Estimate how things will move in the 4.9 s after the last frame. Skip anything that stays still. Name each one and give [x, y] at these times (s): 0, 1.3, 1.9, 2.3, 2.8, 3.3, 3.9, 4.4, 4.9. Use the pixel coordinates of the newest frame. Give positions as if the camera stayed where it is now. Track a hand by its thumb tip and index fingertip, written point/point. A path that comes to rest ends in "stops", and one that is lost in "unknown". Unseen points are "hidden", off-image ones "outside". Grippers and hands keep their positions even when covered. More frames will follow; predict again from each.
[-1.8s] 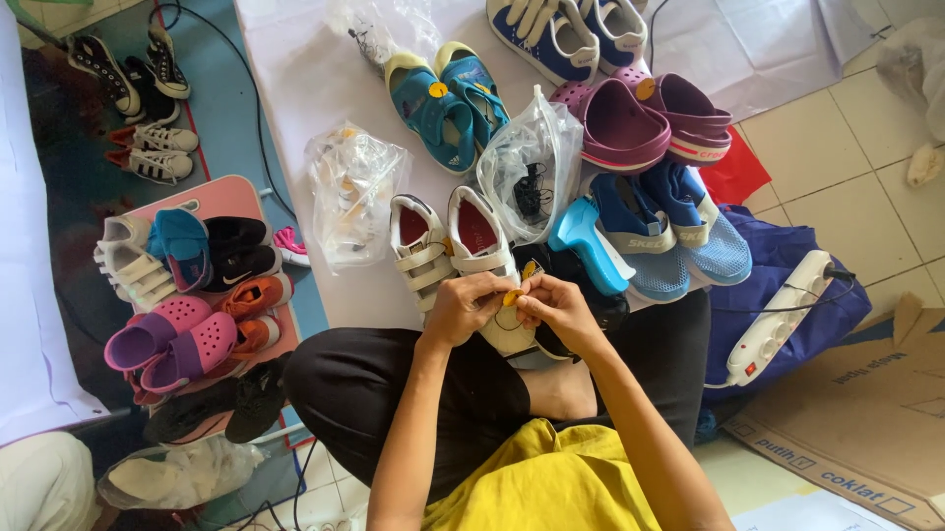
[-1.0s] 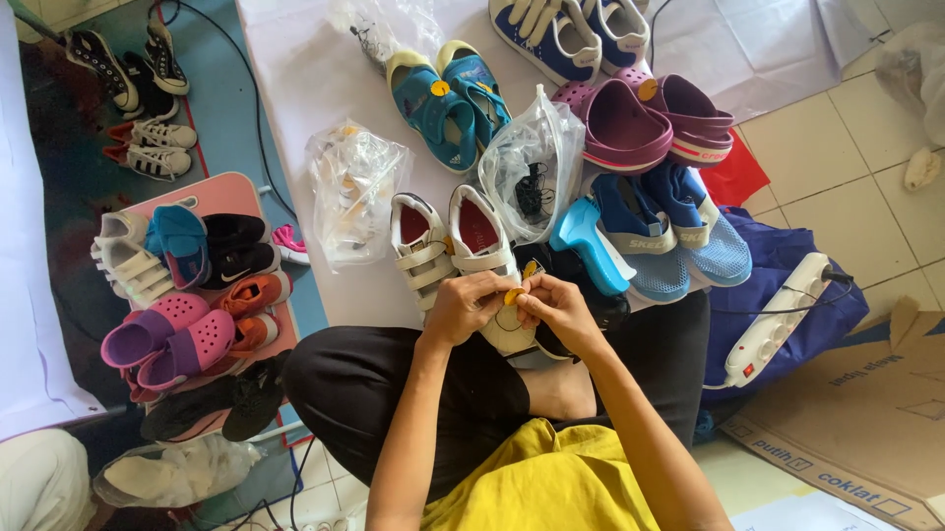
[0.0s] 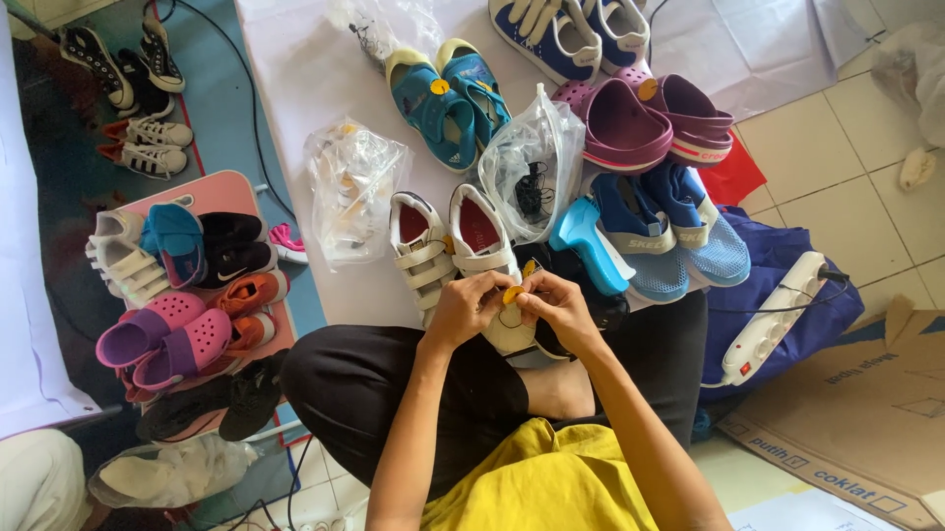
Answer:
small round yellow tag: [511, 295] [508, 309] [507, 313] stops
left hand: [511, 292]/[514, 290] [509, 308]/[512, 306] [504, 311]/[507, 309] [505, 312]/[507, 312] [475, 290]/[478, 288] [499, 313]/[507, 307] [500, 317]/[502, 315] stops
right hand: [518, 296]/[520, 293] [514, 306]/[514, 301] [515, 305]/[513, 306] [513, 312]/[516, 309] [512, 317]/[513, 314] [505, 316]/[506, 310] [506, 313]/[507, 307] [507, 317]/[509, 309] [511, 319]/[509, 309]

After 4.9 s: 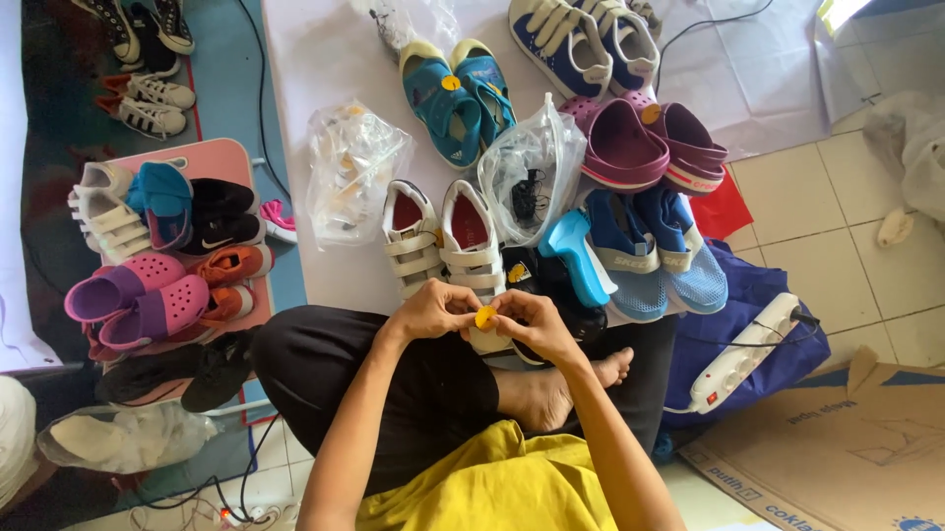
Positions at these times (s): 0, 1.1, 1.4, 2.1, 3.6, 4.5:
left hand: [481, 322]/[481, 321] [486, 325]/[490, 322] [487, 324]/[490, 320] [457, 286]/[459, 284] [437, 267]/[439, 267] [435, 268]/[436, 268]
right hand: [491, 320]/[490, 311] [493, 320]/[493, 312] [495, 320]/[493, 311] [494, 318]/[494, 313] [496, 323]/[493, 301] [511, 313]/[516, 331]

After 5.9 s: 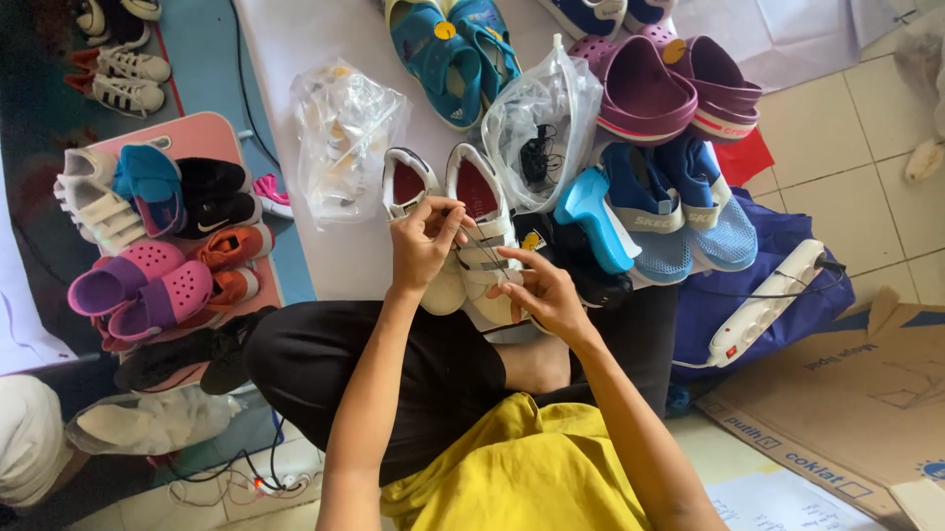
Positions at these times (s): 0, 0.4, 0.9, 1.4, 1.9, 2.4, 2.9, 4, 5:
small round yellow tag: [499, 289] [510, 271] [524, 249] [517, 278] [506, 278] [507, 271] hidden hidden [499, 287]
thin black string loop: [486, 255] [483, 254] [489, 245] [491, 252] [489, 250] [490, 249] hidden hidden [499, 277]
left hand: [461, 208]/[463, 210] [455, 211]/[456, 210] [460, 215]/[459, 213] [468, 220]/[468, 215] [469, 221]/[470, 217] [468, 222]/[470, 218] [491, 249]/[487, 247] [457, 258]/[452, 239] [499, 271]/[485, 253]
right hand: [506, 286]/[499, 246] [515, 274]/[506, 264] [531, 252]/[517, 241] [520, 265]/[512, 261] [516, 268]/[510, 263] [518, 265]/[511, 262] [511, 280]/[508, 268] [495, 266]/[496, 257] [504, 266]/[502, 261]

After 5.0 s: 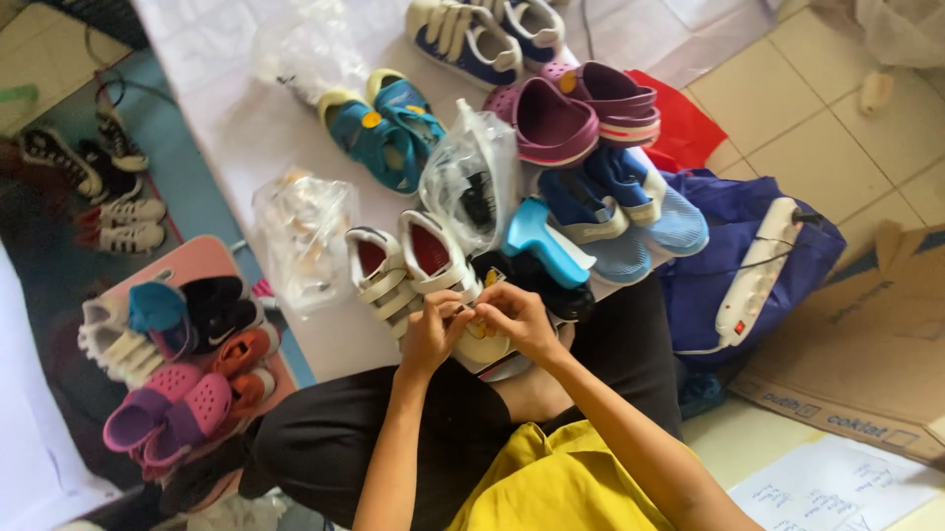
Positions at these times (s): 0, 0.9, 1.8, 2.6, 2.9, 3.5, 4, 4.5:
right hand: [478, 307]/[475, 303] [481, 297]/[483, 293] [475, 300]/[475, 295] [478, 299]/[476, 289] [477, 302]/[479, 298] [471, 305]/[468, 292] [478, 300]/[476, 298] [492, 293]/[486, 288]

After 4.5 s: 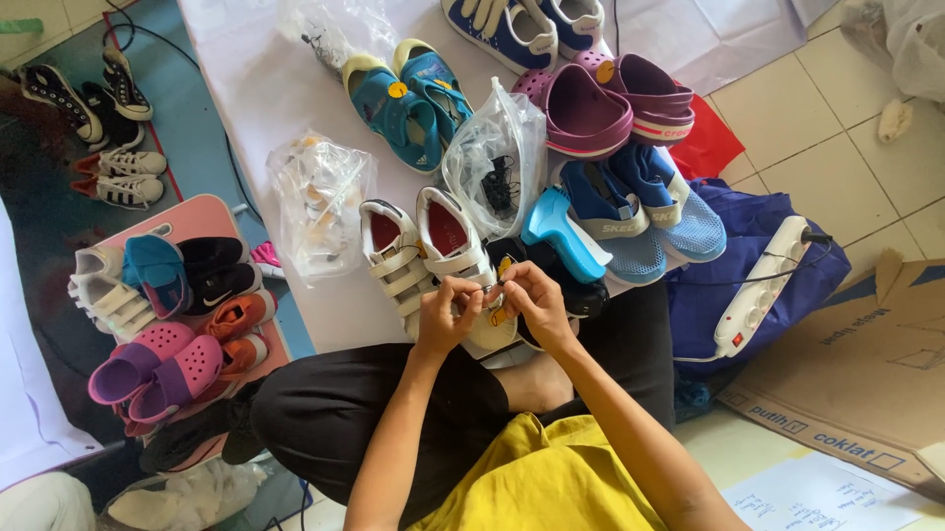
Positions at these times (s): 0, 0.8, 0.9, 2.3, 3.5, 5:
left hand: [479, 291]/[476, 290] [486, 292]/[483, 288] [487, 292]/[484, 289] [487, 293]/[487, 288] [479, 299]/[483, 304] [466, 271]/[463, 256]
right hand: [508, 282]/[502, 277] [513, 277]/[514, 271] [513, 278]/[516, 270] [495, 294]/[493, 287] [493, 302]/[493, 298] [477, 283]/[480, 282]

